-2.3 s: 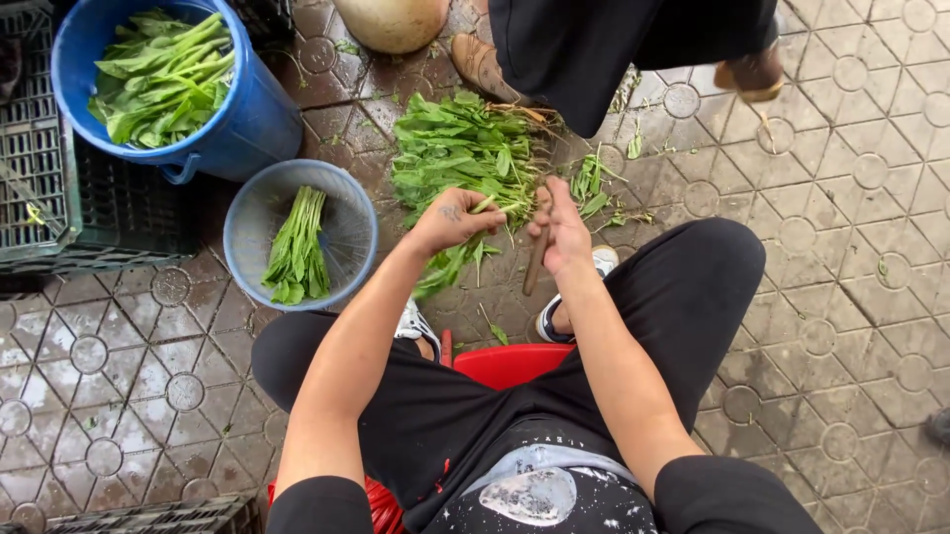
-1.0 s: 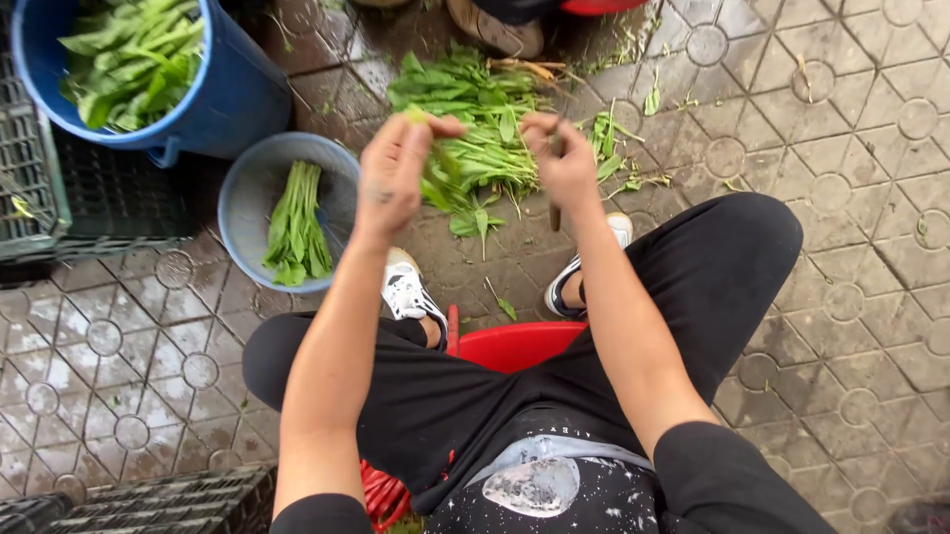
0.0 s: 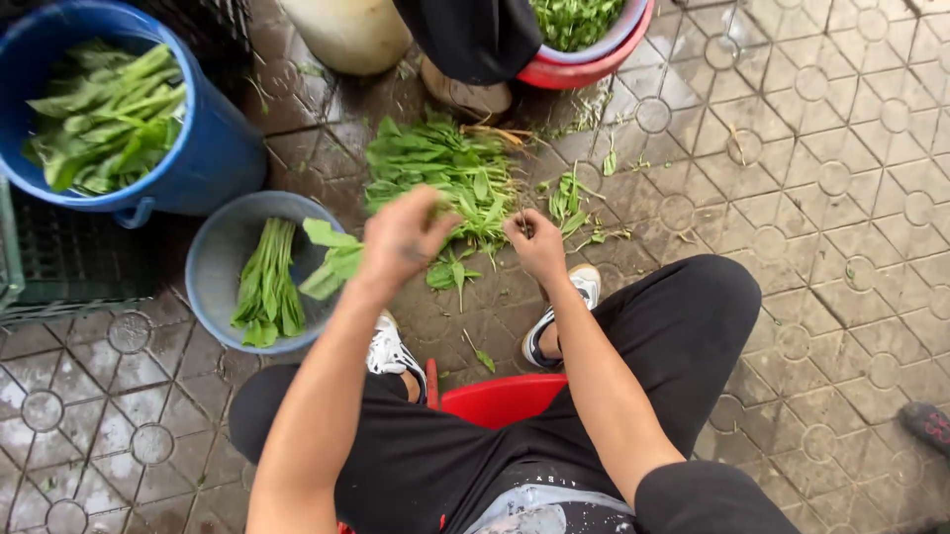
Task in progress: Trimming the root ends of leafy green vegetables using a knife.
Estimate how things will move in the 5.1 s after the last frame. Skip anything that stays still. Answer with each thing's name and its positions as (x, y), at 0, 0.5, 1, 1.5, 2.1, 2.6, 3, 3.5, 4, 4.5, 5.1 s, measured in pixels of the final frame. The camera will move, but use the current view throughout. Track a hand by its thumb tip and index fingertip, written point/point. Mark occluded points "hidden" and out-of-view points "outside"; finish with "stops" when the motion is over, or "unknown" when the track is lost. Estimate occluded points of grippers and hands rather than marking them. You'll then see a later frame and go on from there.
knife with wooden handle: (524, 225) (541, 257) (523, 294) (536, 279) (496, 284) (495, 271) (492, 253) (466, 326) (468, 281) (496, 288) (495, 284)
bunch of leafy greens: (353, 252) (404, 247) (427, 265) (424, 271) (401, 300) (430, 294) (430, 276) (263, 223) (370, 281) (398, 265) (399, 265)
left hand: (460, 223)/(446, 211) (485, 241)/(485, 232) (463, 239)/(462, 235) (472, 247)/(470, 240) (436, 243)/(431, 242) (439, 232)/(450, 228) (435, 222)/(451, 227) (244, 189)/(273, 193) (446, 243)/(430, 236) (467, 253)/(465, 246) (458, 254)/(461, 252)
right hand: (505, 222)/(508, 225) (502, 229)/(506, 235) (504, 240)/(492, 219) (528, 221)/(527, 216) (449, 269)/(455, 239) (457, 261)/(459, 252) (453, 243)/(450, 231) (461, 324)/(448, 315) (443, 265)/(441, 243) (463, 272)/(457, 259) (484, 250)/(470, 235)

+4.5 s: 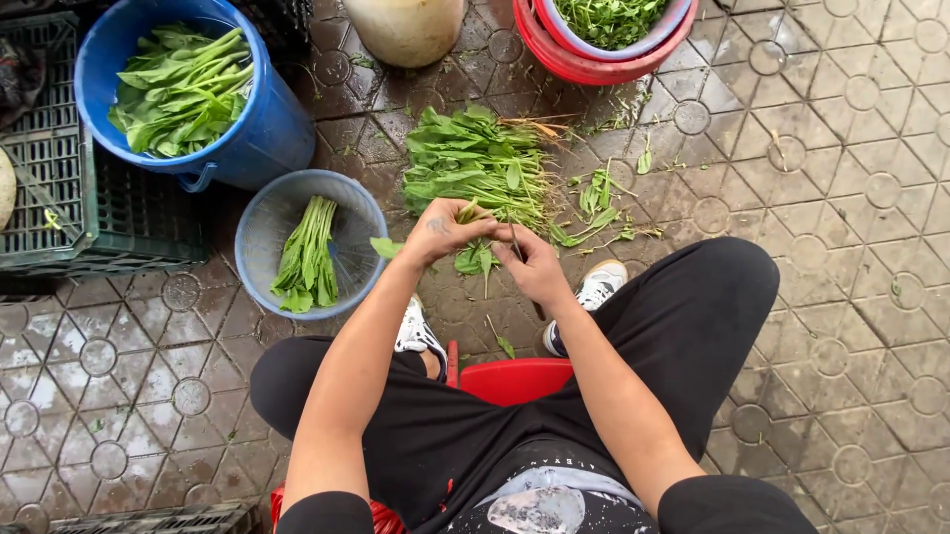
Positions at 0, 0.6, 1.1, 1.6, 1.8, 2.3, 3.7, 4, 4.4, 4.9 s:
knife with wooden handle: (522, 264) (522, 262) (534, 253) (528, 255) (523, 249) (505, 219) (548, 218) (550, 214) (545, 185) (527, 152)
bunch of leafy greens: (430, 237) (432, 237) (460, 264) (461, 263) (467, 260) (467, 249) (314, 167) (316, 166) (344, 200) (393, 191)
left hand: (497, 229)/(495, 224) (488, 230)/(491, 229) (500, 217)/(500, 217) (495, 212)/(495, 214) (495, 201)/(496, 203) (472, 191)/(489, 187) (274, 119)/(310, 117) (310, 116)/(320, 102) (432, 144)/(436, 150) (486, 174)/(488, 167)
right hand: (491, 247)/(487, 234) (513, 227)/(501, 214) (510, 220)/(515, 213) (502, 230)/(511, 216) (492, 228)/(499, 220) (477, 216)/(478, 206) (539, 222)/(550, 221) (537, 216)/(543, 215) (527, 183)/(532, 182) (523, 158)/(524, 141)

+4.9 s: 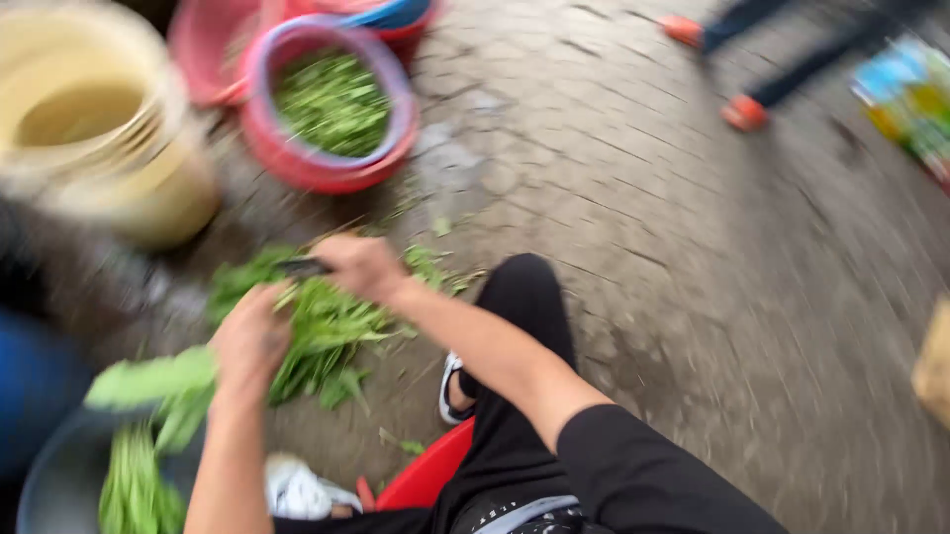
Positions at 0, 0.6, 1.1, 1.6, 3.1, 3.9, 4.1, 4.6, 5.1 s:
knife with wooden handle: (319, 267) (311, 245) (331, 251) (311, 274) hidden (344, 294) (325, 270) (398, 295) (420, 319)
bunch of leafy greens: (193, 371) (177, 318) (208, 301) (246, 301) (177, 260) (190, 367) (285, 345) (267, 351) (243, 306)
left hand: (289, 304)/(289, 297) (197, 294)/(195, 289) (231, 284)/(233, 278) (272, 290)/(266, 273) (166, 219)/(173, 212) (249, 299)/(237, 292) (306, 311)/(292, 292) (330, 310)/(326, 302) (337, 294)/(341, 299)
right hand: (319, 274)/(311, 259) (291, 258)/(285, 235) (309, 262)/(300, 236) (290, 280)/(278, 263) (306, 359)/(286, 325) (290, 291)/(279, 271) (293, 291)/(293, 282) (390, 248)/(361, 265) (389, 267)/(380, 264)

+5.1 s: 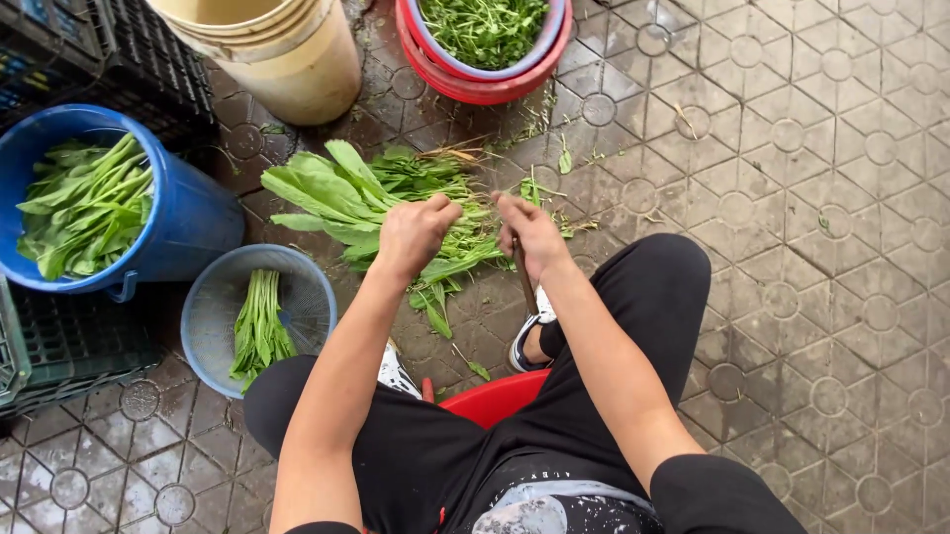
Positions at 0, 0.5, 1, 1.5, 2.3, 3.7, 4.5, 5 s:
knife with wooden handle: (520, 260) (466, 235) (404, 272) (392, 279) (504, 259) (477, 271) (475, 251) (490, 249)
bunch of leafy greens: (364, 205) (425, 264) (334, 317) (362, 303) (210, 250) (382, 291) (258, 309) (380, 276)
left hand: (446, 213)/(450, 220) (435, 204)/(435, 198) (302, 273)/(318, 251) (327, 257)/(362, 247) (161, 218)/(197, 221) (423, 258)/(426, 267) (351, 258)/(348, 247) (439, 248)/(434, 241)
right hand: (503, 199)/(495, 194) (423, 238)/(436, 200) (384, 285)/(381, 278) (370, 287)/(365, 273) (490, 257)/(491, 250) (444, 260)/(444, 238) (437, 251)/(440, 243) (468, 207)/(460, 213)

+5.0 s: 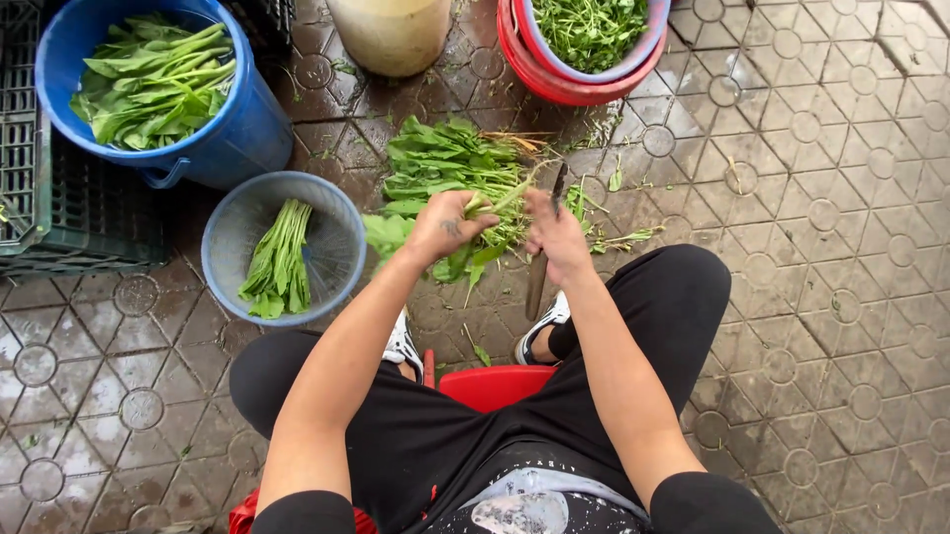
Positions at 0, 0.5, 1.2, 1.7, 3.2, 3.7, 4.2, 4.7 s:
knife with wooden handle: (546, 237) (529, 272) (501, 255) (526, 255) (533, 247) (536, 232) (562, 186) (564, 171)
bunch of leafy greens: (430, 234) (401, 239) (447, 251) (435, 229) (337, 156) (310, 152) (311, 202) (374, 199)
left hand: (496, 223)/(491, 215) (478, 239)/(475, 237) (490, 204)/(488, 199) (474, 189)/(470, 175) (321, 140)/(342, 152) (317, 113)/(320, 110) (399, 151)/(401, 149) (474, 182)/(475, 166)
right hand: (540, 190)/(525, 195) (510, 217)/(513, 217) (463, 241)/(482, 215) (502, 237)/(494, 225) (521, 248)/(522, 251) (516, 233)/(518, 234) (529, 166)/(534, 169) (545, 114)/(561, 142)

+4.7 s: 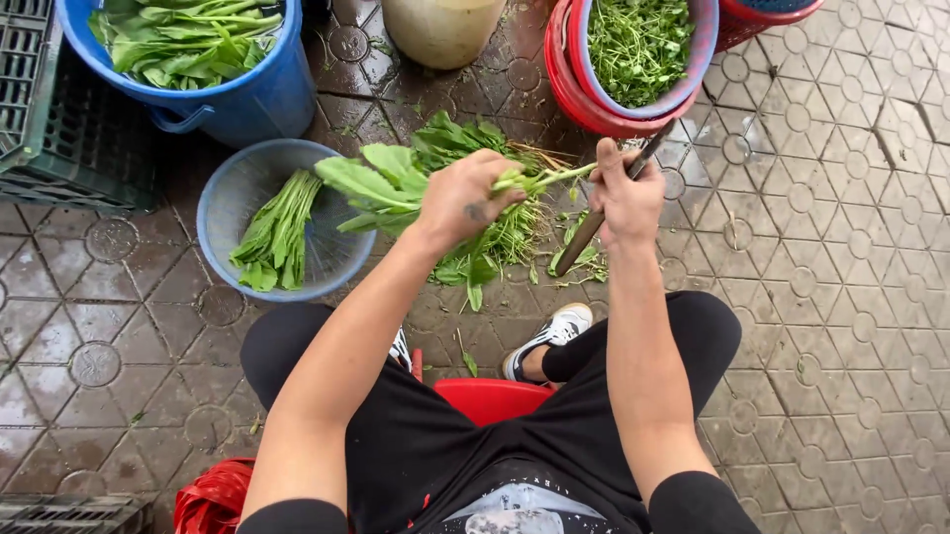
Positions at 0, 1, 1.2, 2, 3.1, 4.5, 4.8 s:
knife with wooden handle: (612, 199) (584, 269) (590, 252) (579, 260) (556, 254) (519, 298) (536, 296)
bunch of leafy greens: (416, 190) (484, 242) (500, 256) (447, 264) (493, 253) (478, 255) (454, 253)
left hand: (521, 192)/(525, 176) (533, 230)/(529, 237) (555, 232)/(553, 242) (488, 210)/(489, 204) (492, 201)/(501, 219) (530, 216)/(522, 216) (514, 241)/(502, 243)
right hand: (606, 140)/(614, 169) (636, 221)/(611, 237) (586, 217)/(574, 194) (566, 220)/(554, 220) (519, 230)/(518, 229) (496, 275)/(505, 271) (537, 245)/(524, 223)

